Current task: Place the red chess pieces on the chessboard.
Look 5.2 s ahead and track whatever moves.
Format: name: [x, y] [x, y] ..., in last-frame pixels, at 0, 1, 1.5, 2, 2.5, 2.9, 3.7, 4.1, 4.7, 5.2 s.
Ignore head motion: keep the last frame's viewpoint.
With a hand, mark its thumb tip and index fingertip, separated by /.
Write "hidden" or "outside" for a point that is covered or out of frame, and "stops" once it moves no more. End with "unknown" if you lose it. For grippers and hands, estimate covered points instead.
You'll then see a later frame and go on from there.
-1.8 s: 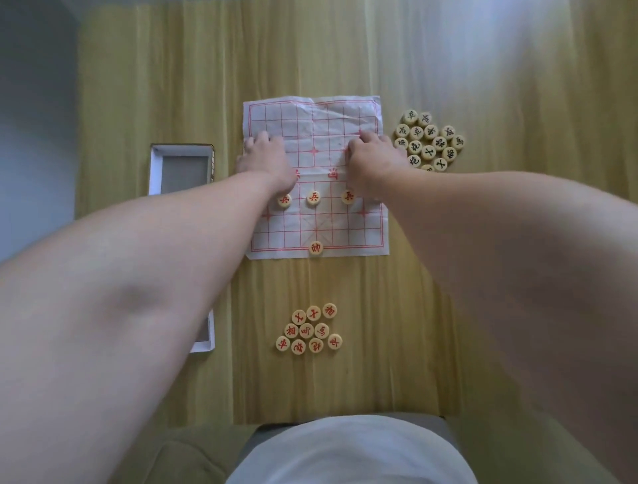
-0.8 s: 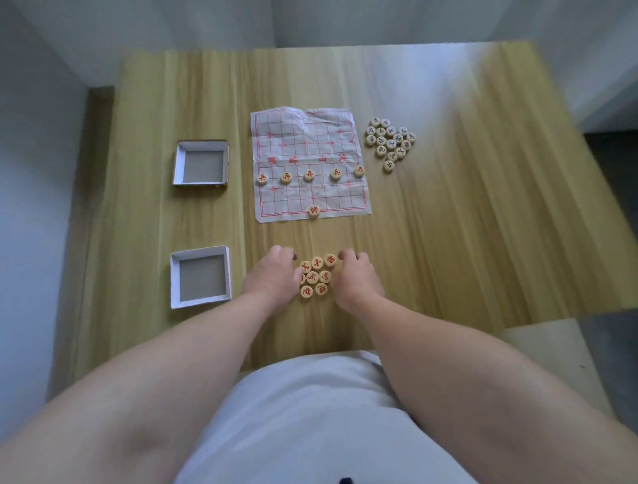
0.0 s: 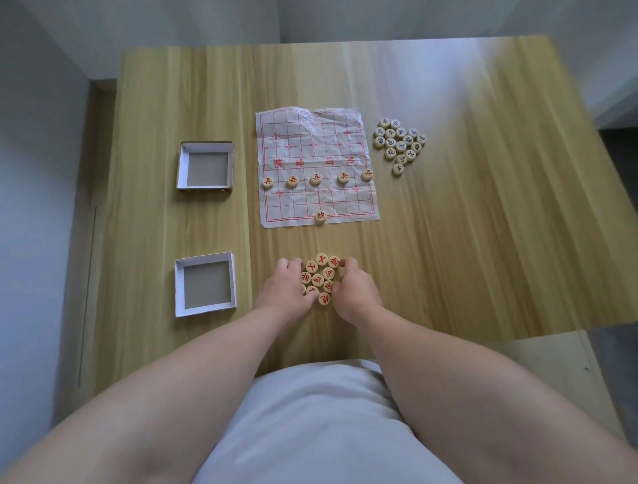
red advisor piece: [311, 266] [297, 249] [293, 249] [295, 250] [307, 214] stops
red advisor piece: [322, 259] [327, 248] [326, 248] [324, 250] [339, 214] stops
left hand: [319, 287]/[301, 264] [305, 246]/[293, 244] [297, 253]/[293, 236] [301, 250]/[290, 243] [312, 214]/[302, 208] [318, 215]/[307, 204] [296, 231]/[292, 226] [294, 270]/[296, 267] [305, 292]/[302, 279] [300, 311]/[304, 305]
right hand: [339, 280]/[342, 266] [322, 243]/[329, 239] [319, 245]/[334, 238] [321, 247]/[330, 243] [343, 213]/[341, 207] [336, 209]/[337, 204] [349, 233]/[346, 226] [341, 259]/[341, 257] [331, 287]/[340, 288] [329, 296]/[341, 300]

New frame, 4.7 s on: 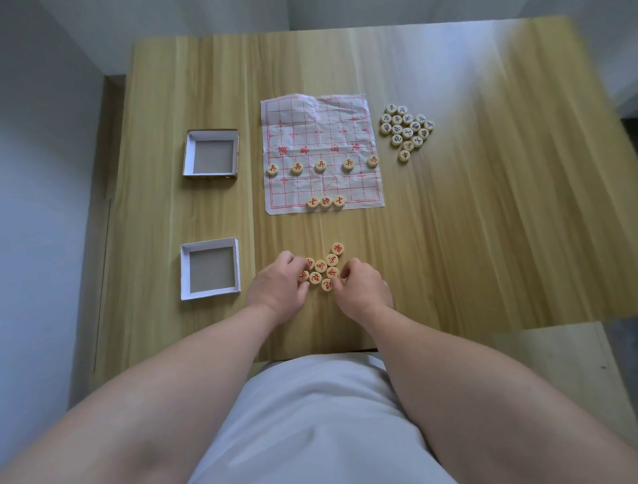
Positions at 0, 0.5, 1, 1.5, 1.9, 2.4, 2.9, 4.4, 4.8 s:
red cannon piece: [315, 277] [313, 286] [311, 293] [309, 297] [306, 254] [285, 181] stops
red cannon piece: [327, 284] [327, 285] [333, 291] [335, 293] [353, 255] [367, 177] [362, 175] stops
red elephant piece: [309, 263] [309, 263] [309, 263] [309, 263] [309, 263] [309, 263] [309, 263] [309, 263] [302, 235]
red elephant piece: [337, 248] [337, 248] [337, 248] [337, 248] [337, 248] [337, 248] [337, 248] [337, 248] [343, 234]
left hand: [308, 278]/[305, 266] [302, 298]/[306, 291] [305, 299]/[309, 285] [312, 299]/[305, 285] [310, 257]/[301, 251] [286, 181]/[280, 178] [289, 179]/[282, 175] [306, 258]/[295, 258] [299, 230]/[292, 232]
right hand: [333, 274]/[343, 275] [331, 283]/[344, 287] [340, 289]/[334, 280] [331, 289]/[339, 281] [350, 253]/[351, 249] [367, 179]/[366, 173] [362, 175]/[365, 170] [353, 254]/[355, 252] [350, 228]/[353, 232]

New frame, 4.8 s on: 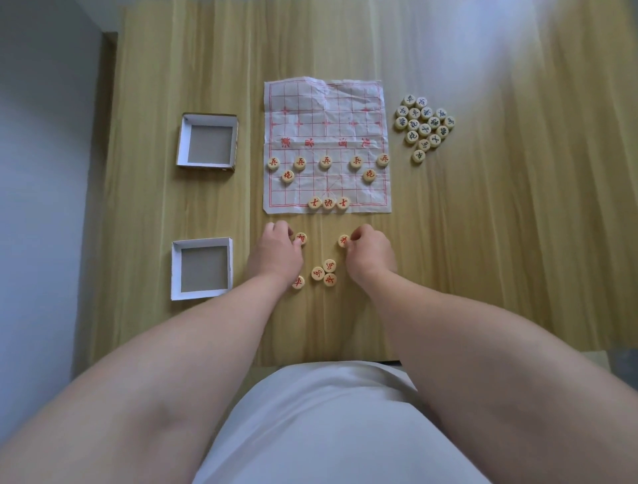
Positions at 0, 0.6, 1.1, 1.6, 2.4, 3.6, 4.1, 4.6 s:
red elephant piece: [301, 239] [296, 214] [296, 200] stops
red elephant piece: [344, 240] [360, 219] [359, 203] stops
red horse piece: [318, 273] [318, 273] [318, 273] [318, 273] [318, 269] [285, 204] stops
red horse piece: [330, 265] [330, 265] [330, 265] [330, 265] [331, 264] [375, 204] [372, 200] [369, 202]
left hand: [297, 234]/[290, 235] [297, 214]/[289, 206] [296, 200]/[290, 192] [297, 211]/[288, 201] [319, 263]/[305, 262] [286, 206]/[279, 196] [290, 205]/[280, 190] [306, 280]/[302, 262]
right hand: [352, 235]/[355, 238] [357, 216]/[363, 212] [359, 198]/[363, 194] [351, 211]/[358, 206] [336, 257]/[346, 261] [380, 210]/[379, 202] [378, 209]/[379, 191] [333, 285]/[325, 261]

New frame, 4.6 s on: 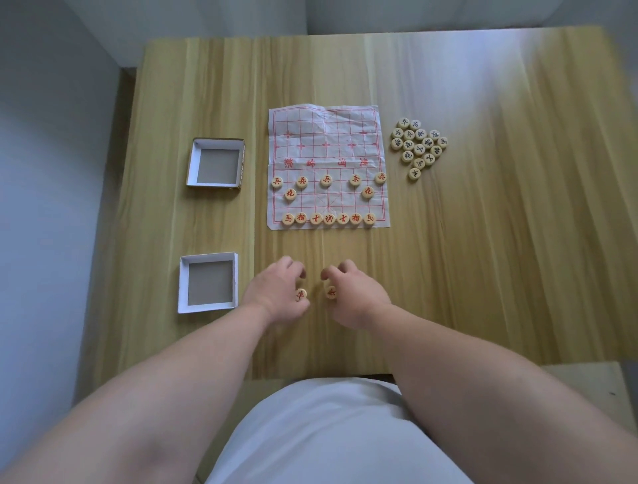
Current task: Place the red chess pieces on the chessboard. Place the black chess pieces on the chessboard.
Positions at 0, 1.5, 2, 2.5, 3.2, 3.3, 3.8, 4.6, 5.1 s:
red chariot piece: [301, 293] [274, 219] stops
red chariot piece: [331, 291] [383, 219] stops
left hand: [307, 294]/[303, 276] [276, 219]/[271, 212] [277, 226]/[271, 214] [370, 238]/[370, 217] outside outside outside outside outside
right hand: [333, 299]/[325, 276] [386, 222]/[388, 214] [387, 229]/[389, 214] [439, 251]/[440, 247] outside outside outside outside outside

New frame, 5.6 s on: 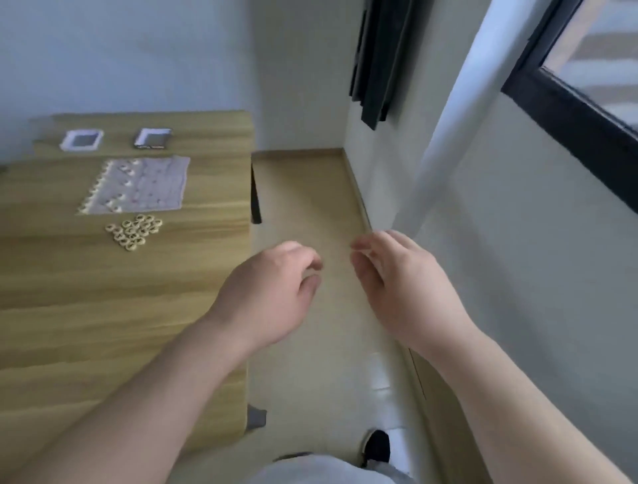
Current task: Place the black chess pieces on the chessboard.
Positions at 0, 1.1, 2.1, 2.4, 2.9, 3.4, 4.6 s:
pile of black chess pieces: [135, 231] [121, 225] [185, 229] [197, 195] [184, 162] [183, 161] [182, 138]
left hand: [318, 271]/[321, 264] [131, 218]/[109, 217] [178, 226]/[160, 235] [194, 194]/[174, 201] [183, 168]/[165, 175] [192, 167]/[180, 180] [196, 180]/[187, 188]
right hand: [356, 252]/[354, 247] [160, 201]/[148, 204] [204, 222]/[181, 223] [216, 193]/[196, 191] [202, 165]/[182, 167] [204, 166]/[196, 170] [211, 160]/[205, 160]

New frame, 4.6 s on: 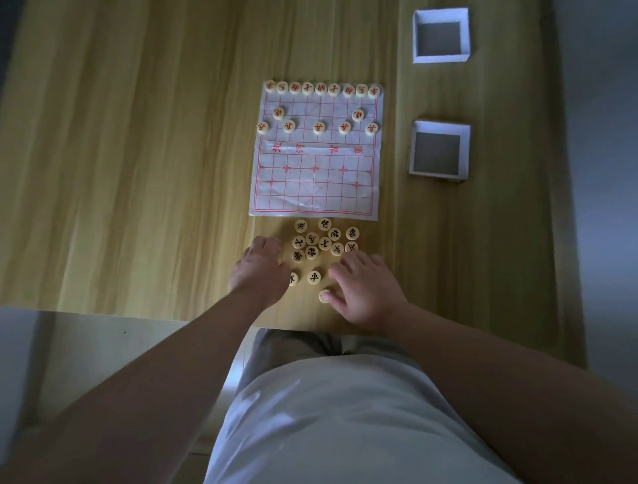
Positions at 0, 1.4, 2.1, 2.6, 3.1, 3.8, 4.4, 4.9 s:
black soldier piece: [337, 248] [337, 248] [337, 248] [337, 248] [338, 255] [341, 257] [302, 193] [266, 164]
black soldier piece: [351, 247] [351, 247] [351, 247] [351, 247] [367, 252] [367, 253] [380, 195] [372, 163]
left hand: [283, 262]/[279, 245] [303, 234]/[304, 213] [319, 242]/[325, 209] [325, 255]/[333, 236] [332, 261]/[331, 249] [345, 260]/[338, 249] [303, 195]/[299, 193] [267, 163]/[263, 163]
right hand: [328, 291]/[341, 277] [364, 238]/[364, 222] [363, 253]/[352, 229] [361, 248]/[360, 247] [372, 255]/[369, 245] [364, 257]/[368, 249] [381, 200]/[382, 194] [374, 171]/[376, 160]

